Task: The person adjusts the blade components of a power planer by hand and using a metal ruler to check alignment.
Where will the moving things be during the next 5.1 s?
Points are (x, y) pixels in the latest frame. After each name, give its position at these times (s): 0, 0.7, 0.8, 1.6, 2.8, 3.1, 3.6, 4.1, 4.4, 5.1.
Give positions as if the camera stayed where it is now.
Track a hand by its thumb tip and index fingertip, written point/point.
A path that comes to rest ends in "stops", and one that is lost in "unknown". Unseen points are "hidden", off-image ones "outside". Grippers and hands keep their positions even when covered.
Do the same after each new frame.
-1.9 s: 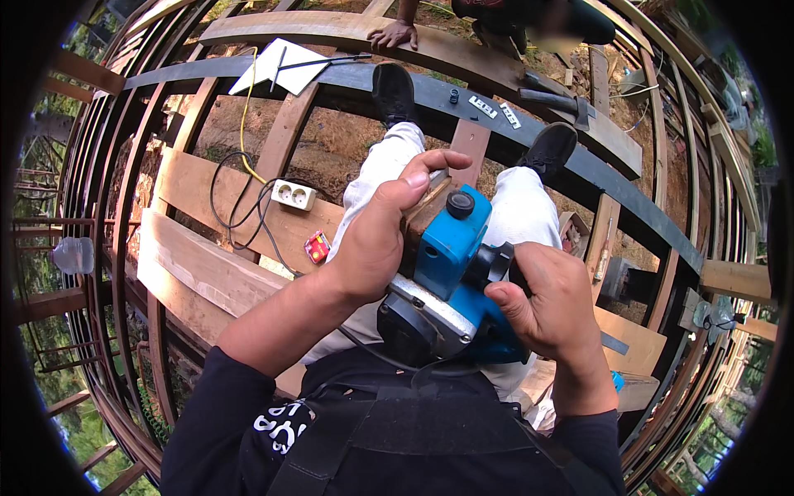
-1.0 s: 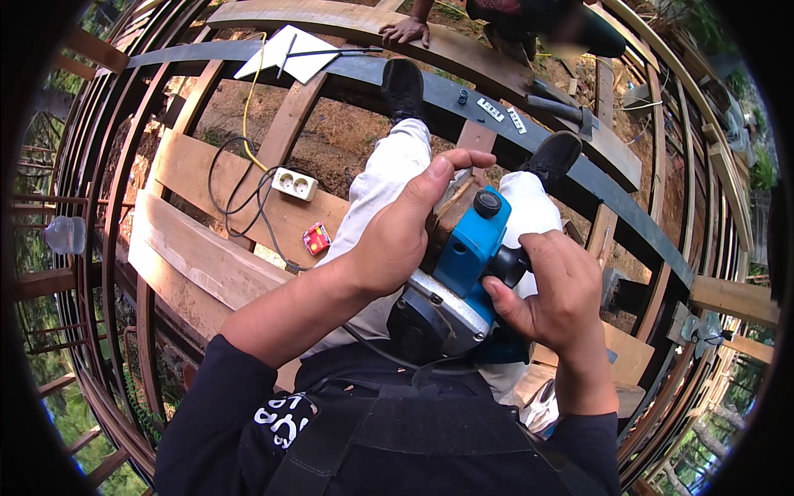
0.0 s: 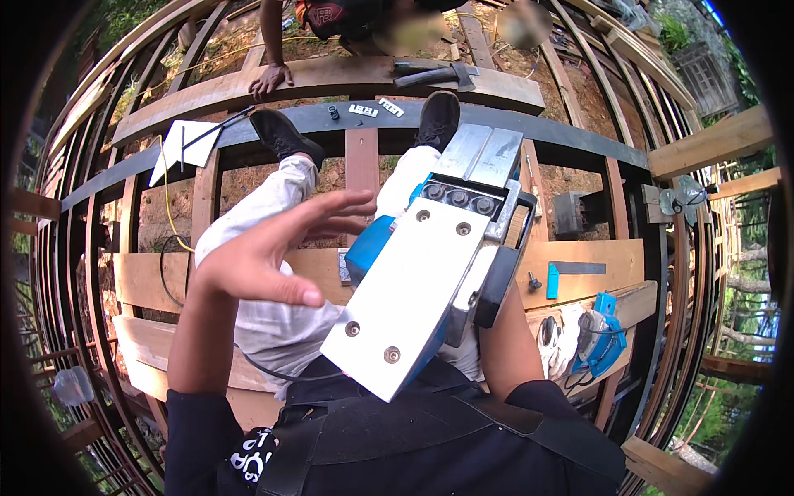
blue electric power planer: (428, 260) (441, 220) (448, 221) (432, 197) (430, 189) (431, 193) (437, 198) (328, 206) (309, 201) (436, 230)
left hand: (322, 309)/(364, 193) (355, 333)/(335, 237) (348, 331)/(326, 244) (373, 320)/(350, 244) (381, 305)/(355, 244) (387, 311)/(356, 240) (395, 324)/(352, 244) (310, 300)/(292, 263) (301, 292)/(283, 250) (362, 323)/(349, 233)
right hand: (516, 192)/(488, 169) (531, 191)/(504, 169) (541, 208)/(515, 170) (518, 157)/(487, 139) (476, 148)/(477, 139) (511, 139)/(472, 148) (500, 167)/(478, 133) (524, 235)/(526, 242) (556, 259)/(558, 262) (569, 270)/(583, 290)

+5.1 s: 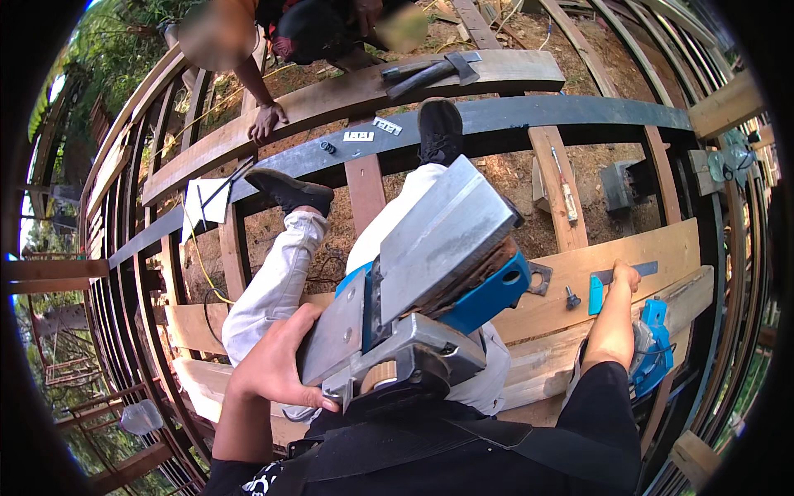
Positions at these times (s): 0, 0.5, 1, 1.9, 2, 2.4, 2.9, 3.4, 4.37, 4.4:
blue electric power planer: (416, 298) (404, 293) (387, 295) (401, 306) (401, 306) (395, 299) (393, 297) (389, 289) (396, 288) (399, 290)
metal square ruler with teal handle: (617, 274) (696, 228) (682, 259) (613, 289) (615, 296) (553, 280) (557, 274) (495, 273) (561, 270) (567, 274)
left hand: (335, 413)/(327, 316) (341, 410)/(330, 320) (343, 402)/(325, 321) (354, 412)/(329, 322) (351, 412)/(329, 323) (346, 408)/(326, 320) (346, 407)/(327, 321) (338, 403)/(333, 318) (346, 406)/(331, 323) (348, 407)/(332, 325)
right hand: (617, 262)/(635, 281) (701, 226)/(705, 209) (652, 309)/(618, 294) (598, 338)/(574, 302) (594, 347)/(575, 305) (570, 319)/(540, 290) (567, 303)/(540, 278) (498, 301)/(490, 281) (583, 302)/(576, 290) (590, 305)/(582, 293)

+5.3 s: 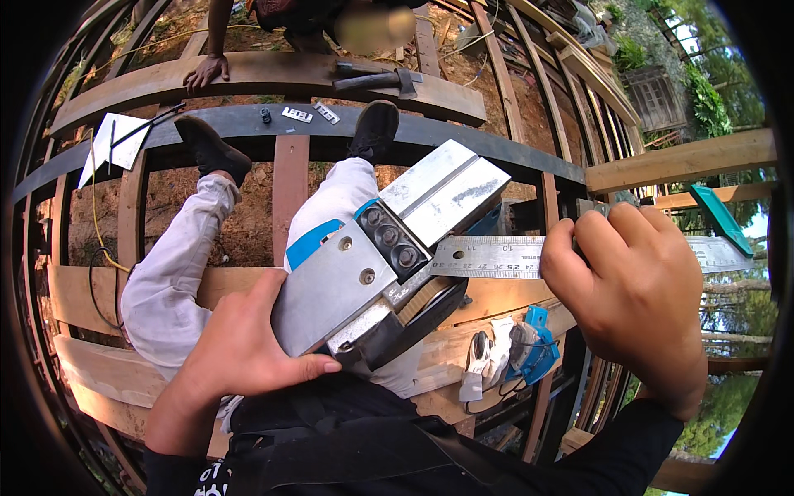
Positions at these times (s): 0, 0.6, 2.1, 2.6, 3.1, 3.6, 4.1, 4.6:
blue electric power planer: (387, 258) (389, 257) (394, 260) (393, 263) (386, 255) (392, 263) (367, 257) (369, 255)
metal square ruler with teal handle: (571, 257) (542, 252) (593, 244) (566, 255) (544, 241) (537, 221) (520, 273) (514, 274)
left hand: (334, 371)/(285, 283) (333, 368)/(289, 276) (331, 369)/(286, 278) (329, 373)/(291, 276) (326, 367)/(286, 277) (330, 372)/(290, 284) (316, 372)/(288, 279) (319, 372)/(289, 279)
right hand: (579, 268)/(575, 246) (568, 261)/(566, 233) (625, 268)/(632, 247) (584, 263)/(599, 266) (546, 255)/(563, 254) (546, 239)/(574, 241) (528, 292)/(560, 287) (521, 291)/(549, 286)

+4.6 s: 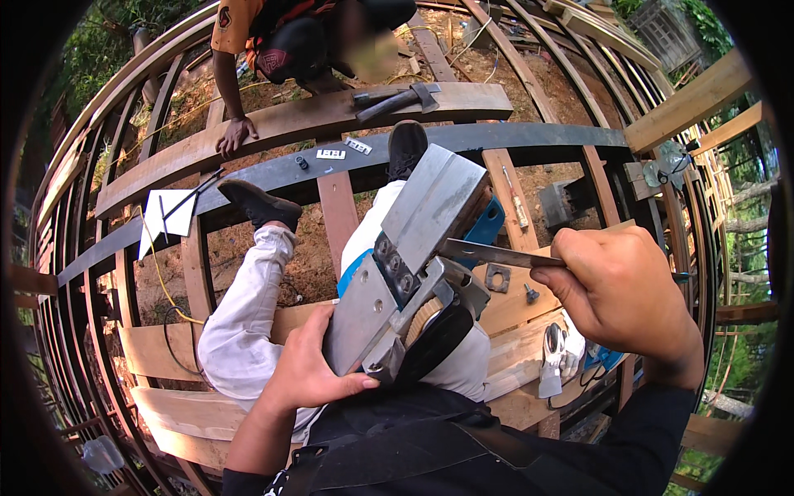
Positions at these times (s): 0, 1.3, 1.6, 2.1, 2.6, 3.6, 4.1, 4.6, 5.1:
blue electric power planer: (409, 273) (418, 272) (423, 274) (423, 277) (391, 284) (410, 279) (429, 313) (409, 321) (409, 320)
metal square ruler with teal handle: (546, 262) (552, 223) (569, 274) (600, 201) (571, 241) (578, 286) stops
left hand: (377, 385)/(343, 307) (386, 384)/(343, 310) (388, 382)/(346, 312) (379, 384)/(345, 309) (370, 386)/(342, 315) (373, 380)/(349, 309) (396, 415)/(385, 343) (350, 209)/(381, 199) (400, 245)/(371, 193)
right hand: (545, 278)/(572, 267) (582, 216)/(601, 210) (566, 283)/(578, 275) (601, 214)/(627, 207) (570, 247)/(564, 233) (477, 266)/(443, 220) (450, 288)/(466, 254) (437, 296)/(456, 251) (451, 260)/(453, 261)

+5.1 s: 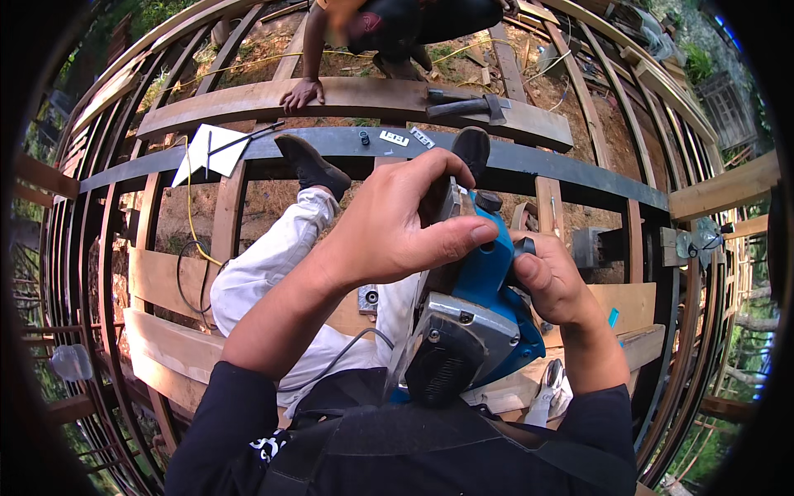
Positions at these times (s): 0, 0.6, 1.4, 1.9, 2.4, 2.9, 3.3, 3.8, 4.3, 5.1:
blue electric power planer: (459, 310) (457, 315) (458, 318) (465, 314) (485, 288) (515, 268) (503, 266) (493, 309) (497, 306) (502, 289)
left hand: (483, 236)/(453, 183) (484, 225)/(465, 189) (504, 228)/(472, 191) (486, 208)/(470, 182) (430, 362)/(431, 303) (474, 341)/(465, 294) (482, 349)/(454, 288) (400, 405)/(415, 325) (505, 241)/(515, 194) (468, 152)/(478, 180)
right hand: (517, 263)/(506, 267) (515, 265)/(511, 267) (515, 282)/(526, 240) (544, 238)/(491, 238) (543, 246)/(506, 225) (514, 252)/(478, 230) (511, 238)/(476, 217) (578, 245)/(534, 254) (567, 249)/(508, 248) (538, 261)/(515, 231)

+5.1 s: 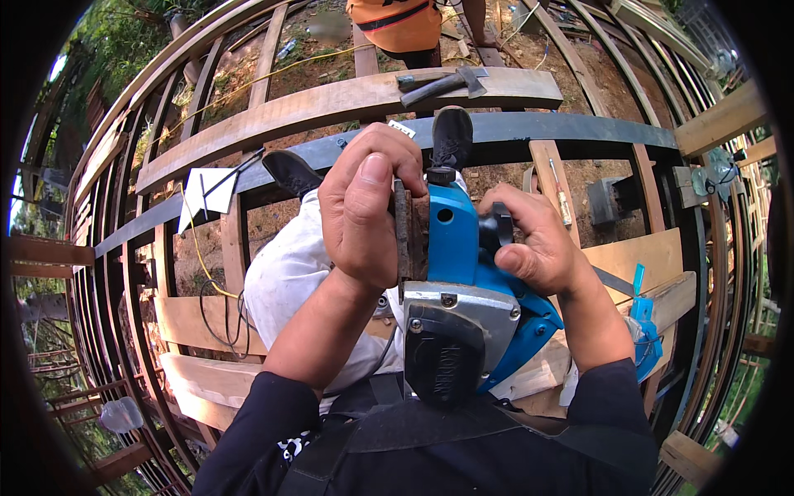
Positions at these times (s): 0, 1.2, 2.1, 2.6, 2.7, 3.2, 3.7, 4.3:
blue electric power planer: (462, 300) (477, 295) (473, 297) (471, 299) (469, 299) (491, 303) (492, 305) (480, 290)
left hand: (378, 163)/(412, 184) (407, 174)/(443, 192) (405, 175)/(437, 190) (406, 173)/(438, 189) (396, 177)/(428, 189) (436, 178)/(450, 198) (491, 140)/(487, 166) (430, 370)/(421, 304)
right hand: (500, 262)/(483, 222) (500, 280)/(519, 213) (507, 236)/(510, 239) (502, 228)/(514, 230) (498, 232)/(507, 228) (500, 269)/(535, 217) (530, 198)/(484, 222) (508, 226)/(456, 216)

